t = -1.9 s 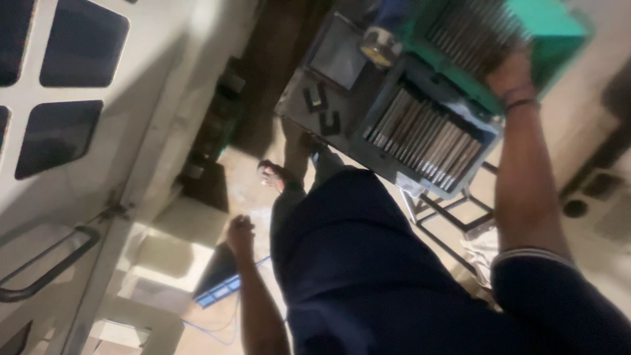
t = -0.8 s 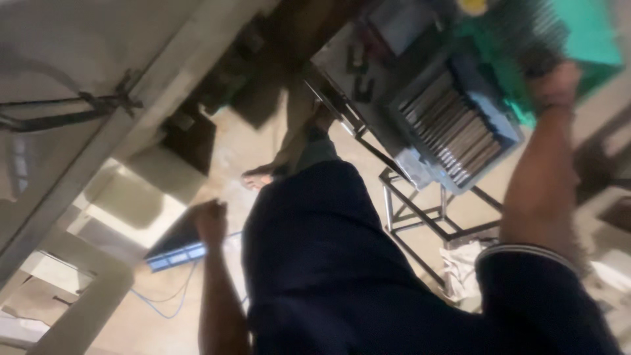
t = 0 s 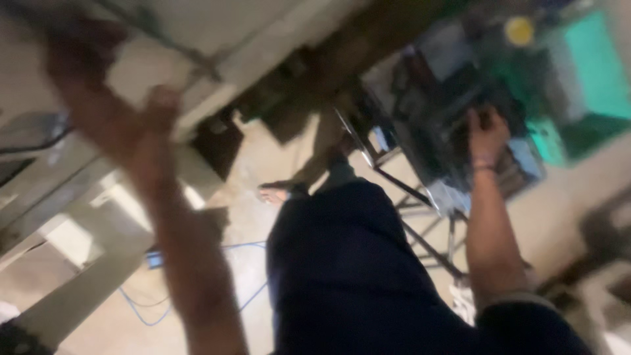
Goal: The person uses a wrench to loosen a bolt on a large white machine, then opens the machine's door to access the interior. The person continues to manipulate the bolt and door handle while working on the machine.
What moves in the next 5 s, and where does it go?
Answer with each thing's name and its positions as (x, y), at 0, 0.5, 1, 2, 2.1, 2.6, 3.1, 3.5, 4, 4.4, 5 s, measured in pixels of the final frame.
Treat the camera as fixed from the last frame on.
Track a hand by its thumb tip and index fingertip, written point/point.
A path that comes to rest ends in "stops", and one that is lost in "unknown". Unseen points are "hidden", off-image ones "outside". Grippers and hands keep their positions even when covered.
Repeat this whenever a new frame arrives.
metal rod: hidden (470, 140) (299, 145) (248, 38) (248, 40) (250, 43) (240, 59) (237, 79) (229, 88) (231, 96) (237, 83)
left hand: (170, 90)/(59, 49) (196, 73)/(92, 12) (183, 63)/(111, 17) (168, 64)/(117, 13) (168, 65)/(115, 13) (178, 59)/(118, 5) (176, 53)/(108, 9) (173, 50)/(105, 9) (176, 51)/(125, 9) (174, 62)/(108, 14) (174, 49)/outside
right hand: (469, 112)/(485, 108) (486, 116)/(482, 122) (318, 136)/(300, 109) (236, 43)/(229, 12) (234, 45)/(225, 19) (235, 44)/(228, 16) (227, 63)/(202, 23) (221, 68)/(196, 24) (200, 70)/(186, 21) (194, 70)/(181, 32) (209, 56)/(195, 17)

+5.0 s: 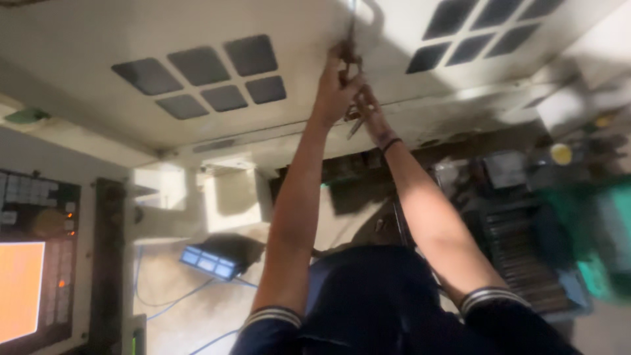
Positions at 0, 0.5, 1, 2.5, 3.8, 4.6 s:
left hand: (361, 74)/(349, 43) (365, 74)/(351, 42) (360, 74)/(345, 44) (365, 89)/(349, 54) (358, 82)/(348, 54) (363, 72)/(352, 48)
right hand: (356, 98)/(356, 81) (360, 96)/(355, 86) (363, 99)/(360, 85) (356, 110)/(359, 90) (360, 106)/(359, 86) (363, 108)/(362, 89)

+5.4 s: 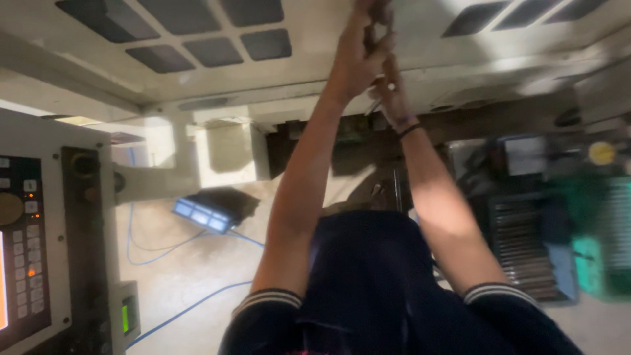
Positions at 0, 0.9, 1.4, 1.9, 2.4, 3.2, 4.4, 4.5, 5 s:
left hand: (391, 37)/(382, 3) (393, 39)/(384, 21) (390, 42)/(375, 2) (390, 42)/outside (390, 42)/(379, 1) (389, 44)/(379, 1) (389, 44)/outside stops
right hand: (374, 83)/(388, 54) (376, 84)/(385, 52) (374, 83)/(379, 56) (374, 87)/(378, 51) stops

